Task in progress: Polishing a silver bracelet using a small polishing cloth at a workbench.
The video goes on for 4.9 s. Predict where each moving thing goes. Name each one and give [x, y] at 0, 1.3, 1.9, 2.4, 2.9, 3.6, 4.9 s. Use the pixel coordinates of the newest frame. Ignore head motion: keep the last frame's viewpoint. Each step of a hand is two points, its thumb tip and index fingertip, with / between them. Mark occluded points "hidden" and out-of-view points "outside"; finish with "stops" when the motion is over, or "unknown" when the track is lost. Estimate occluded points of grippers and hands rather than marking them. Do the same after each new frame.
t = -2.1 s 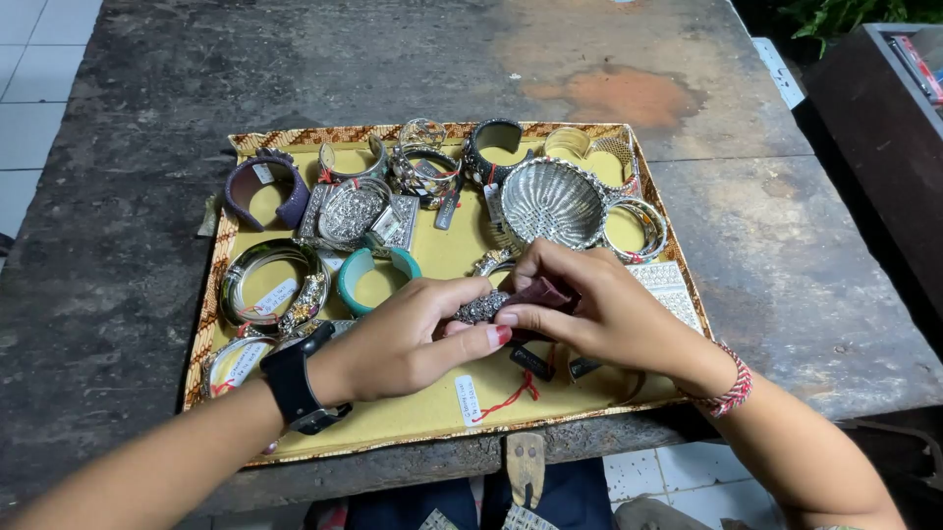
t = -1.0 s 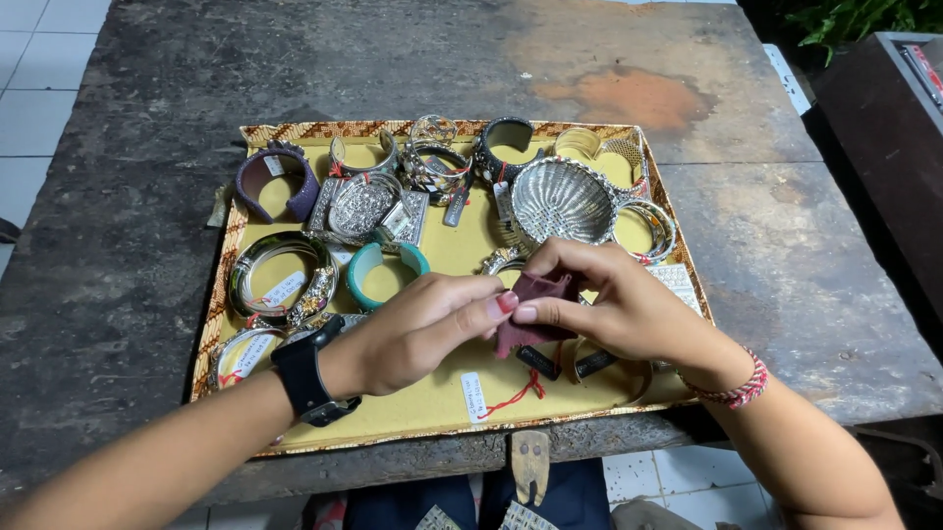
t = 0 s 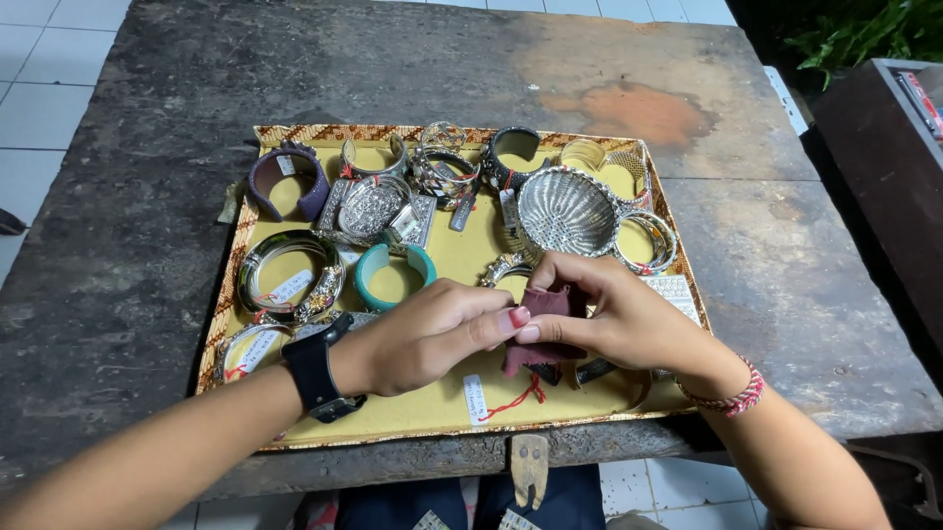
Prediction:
maroon polishing cloth: [547, 322] [538, 310] [540, 315] [541, 321] [544, 325] [549, 324] [560, 302]
left hand: [526, 316]/[488, 360] [505, 280]/[487, 334] [514, 297]/[500, 348] [508, 301]/[498, 353] [528, 320]/[503, 370] [527, 337]/[538, 350] [504, 286]/[492, 345]
right hand: [522, 334]/[529, 308] [533, 314]/[525, 300] [530, 323]/[536, 300] [529, 331]/[540, 309] [531, 342]/[534, 312] [533, 337]/[540, 309] [555, 283]/[540, 284]

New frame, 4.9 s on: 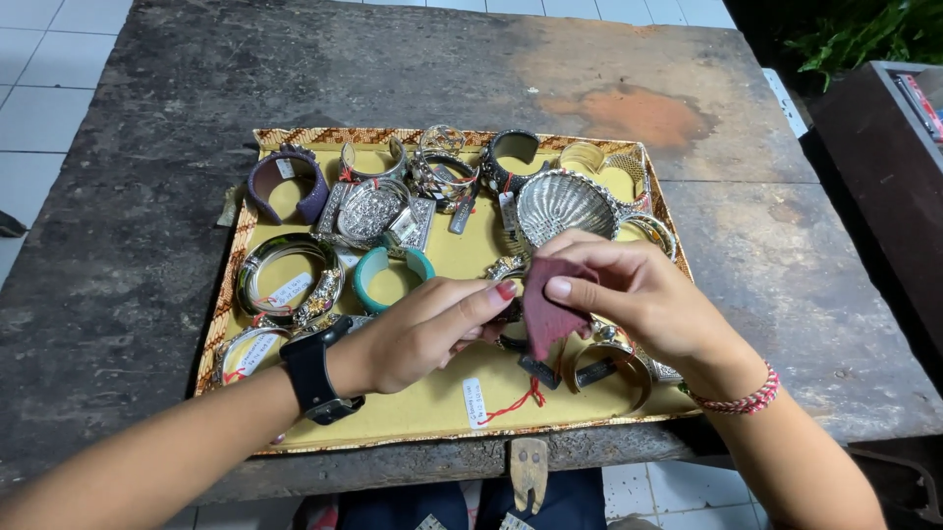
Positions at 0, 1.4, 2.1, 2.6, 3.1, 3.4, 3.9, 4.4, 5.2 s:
maroon polishing cloth: [554, 305] [551, 304] [544, 310] [539, 312] [536, 313] [532, 314] [555, 292] [536, 317] [546, 320]
left hand: [498, 289]/[487, 348] [499, 317]/[492, 351] [500, 297]/[532, 332] [519, 320]/[498, 358] [510, 311]/[505, 354] [521, 321]/[503, 365] [493, 275]/[497, 335] [516, 316]/[523, 355] [481, 276]/[494, 333]
right hand: [550, 285]/[534, 286] [533, 302]/[541, 289] [530, 315]/[537, 297] [523, 307]/[529, 299] [517, 317]/[532, 300] [519, 314]/[531, 302] [552, 277]/[545, 277] [512, 324]/[513, 301] [528, 313]/[508, 298]

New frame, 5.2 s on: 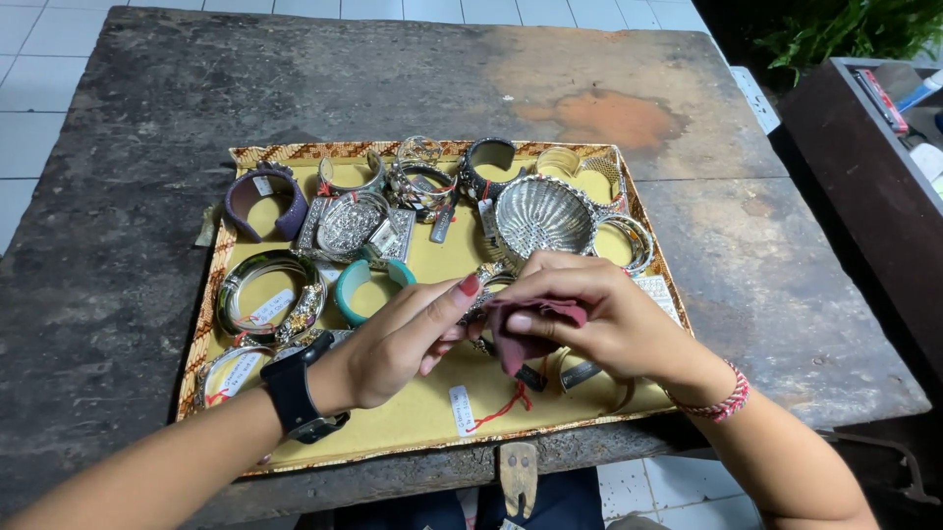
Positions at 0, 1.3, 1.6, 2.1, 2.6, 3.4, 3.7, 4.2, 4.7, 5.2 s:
ornate silver bracelet: [480, 308] [485, 309] hidden hidden hidden hidden hidden [487, 347] [505, 311] [478, 310]
maroon polishing cloth: [528, 328] [540, 284] [516, 329] [518, 341] [514, 343] [515, 346] [523, 331] [530, 343] [545, 267] [518, 310]
left hand: [463, 287]/[479, 342] [468, 285]/[479, 345] [475, 282]/[486, 345] [486, 308]/[499, 369] [502, 333]/[497, 378] [491, 327]/[516, 372] [478, 325]/[497, 365] [504, 366]/[517, 356] [468, 307]/[499, 332] [463, 296]/[509, 303]
right hand: [510, 322]/[490, 308] [525, 264]/[507, 281] [496, 325]/[484, 299] [495, 345]/[504, 320] [501, 329]/[510, 314] [500, 328]/[521, 317] [509, 310]/[528, 305] [502, 314]/[531, 308] [547, 234]/[542, 233] [507, 307]/[501, 276]

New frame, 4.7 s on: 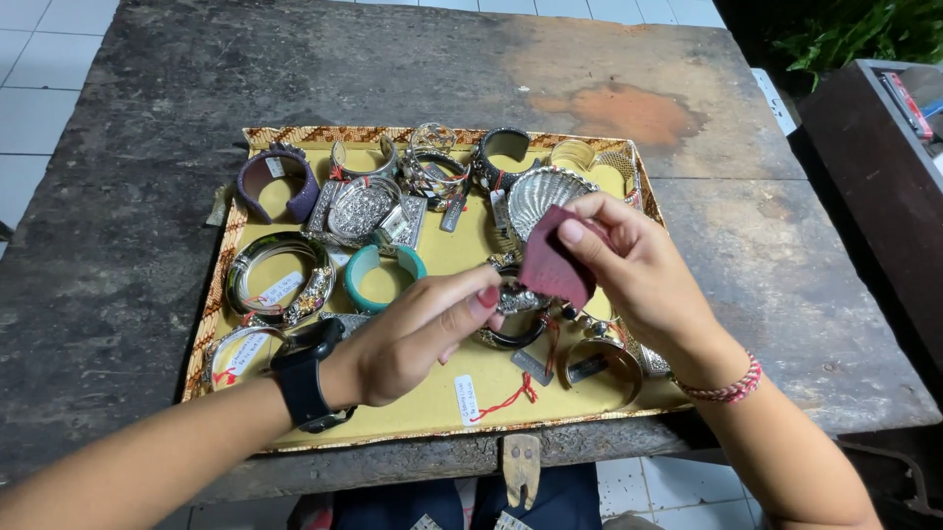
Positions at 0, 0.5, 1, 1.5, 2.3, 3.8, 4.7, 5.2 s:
ornate silver bracelet: [517, 300] [489, 299] [495, 298] hidden hidden [492, 302] [503, 308] [494, 314]
maroon polishing cloth: [558, 259] [530, 300] [532, 301] [533, 308] [532, 312] [529, 302] [550, 293] [557, 296]
left hand: [481, 294]/[510, 322] [475, 283]/[520, 294] [486, 291]/[533, 280] [490, 294]/[538, 273] [510, 322]/[524, 344] [477, 270]/[499, 344] [482, 286]/[512, 343] [467, 282]/[503, 341]
right hand: [562, 225]/[557, 224] [519, 297]/[514, 265] [529, 281]/[526, 307] [515, 304]/[517, 302] [515, 290]/[526, 323] [519, 305]/[515, 284] [536, 311]/[542, 289] [547, 314]/[551, 293]

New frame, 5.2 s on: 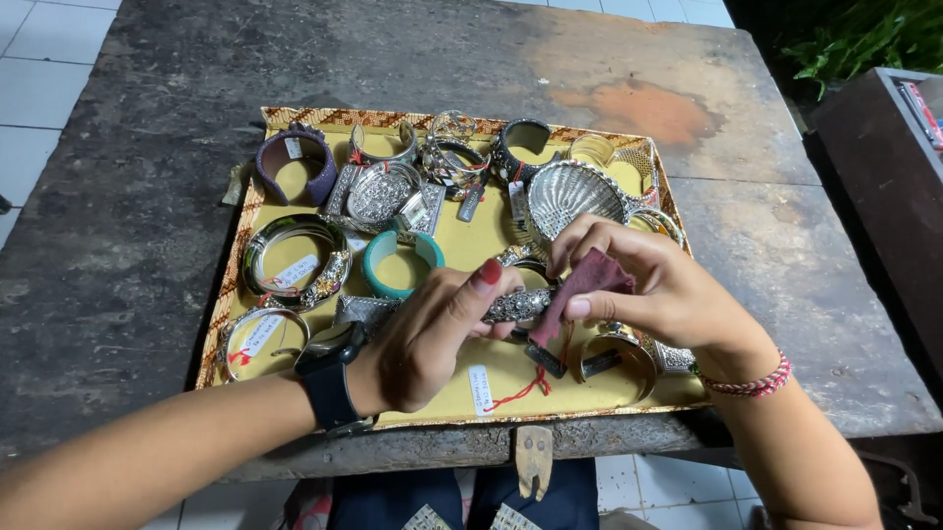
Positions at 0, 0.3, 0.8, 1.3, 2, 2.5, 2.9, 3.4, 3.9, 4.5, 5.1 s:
ornate silver bracelet: [519, 305] [516, 318] [511, 338] [510, 339] [517, 333] [515, 312] [513, 316] [514, 314] [517, 311] [502, 300] [518, 294]
maroon polishing cloth: [579, 290] [550, 322] [567, 328] [575, 338] [557, 327] [568, 303] [565, 303] [566, 301] [576, 310] [541, 305] [562, 243]
left hand: [497, 271]/[523, 333] [517, 293]/[509, 383] [512, 288]/[497, 365] [488, 279]/[474, 358] [509, 293]/[499, 369] [483, 265]/[522, 318] [488, 269]/[524, 321] [487, 267]/[519, 322] [485, 258]/[520, 304] [492, 261]/[510, 319] [480, 255]/[504, 306]
right hand: [568, 308]/[573, 287] [545, 338]/[549, 317] [556, 348]/[559, 325] [556, 381]/[552, 352] [542, 349]/[542, 320] [555, 319]/[546, 302] [555, 315]/[549, 299] [555, 312]/[551, 297] [569, 310]/[549, 308] [535, 306]/[534, 303] [552, 246]/[538, 244]

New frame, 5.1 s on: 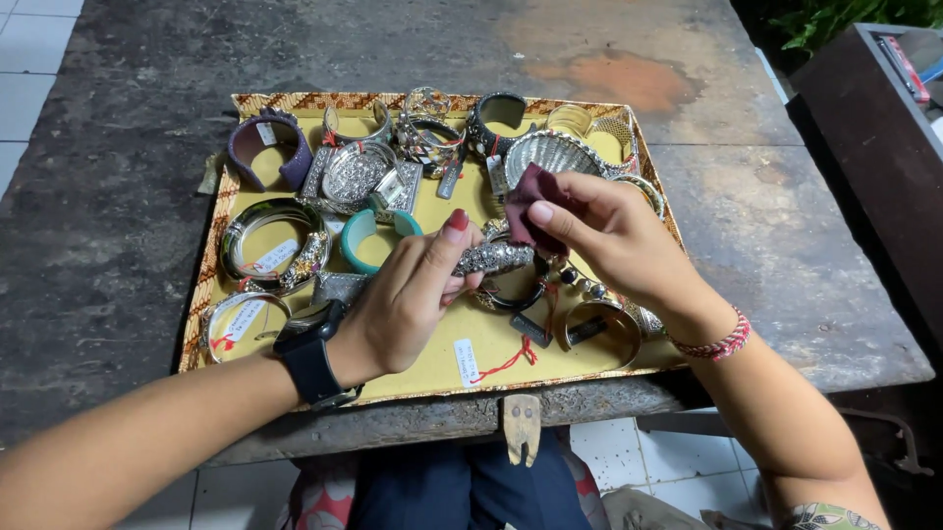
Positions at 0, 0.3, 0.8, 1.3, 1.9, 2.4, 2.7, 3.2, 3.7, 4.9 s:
ornate silver bracelet: [494, 259] [486, 241] [497, 254] [487, 263] [493, 272] [493, 281] [489, 267] [487, 261] [480, 272] [486, 274]
maroon polishing cloth: [536, 209] [537, 242] [523, 268] [525, 276] [531, 288] [535, 299] [543, 263] [536, 275] [510, 272] [537, 274]
left hand: [451, 221]/[483, 274] [453, 227]/[478, 279] [466, 231]/[469, 296] [479, 224]/[486, 302] [485, 240]/[487, 318] [477, 243]/[488, 315] [470, 235]/[497, 288] [463, 234]/[494, 244] [466, 241]/[500, 243] [458, 231]/[491, 247]
right hand: [526, 212]/[514, 212] [544, 249]/[533, 242] [512, 272]/[494, 234] [504, 267]/[500, 274] [499, 287]/[502, 292] [498, 303]/[494, 302] [511, 266]/[500, 258] [524, 267]/[504, 268] [518, 265]/[497, 252] [530, 278]/[540, 264]

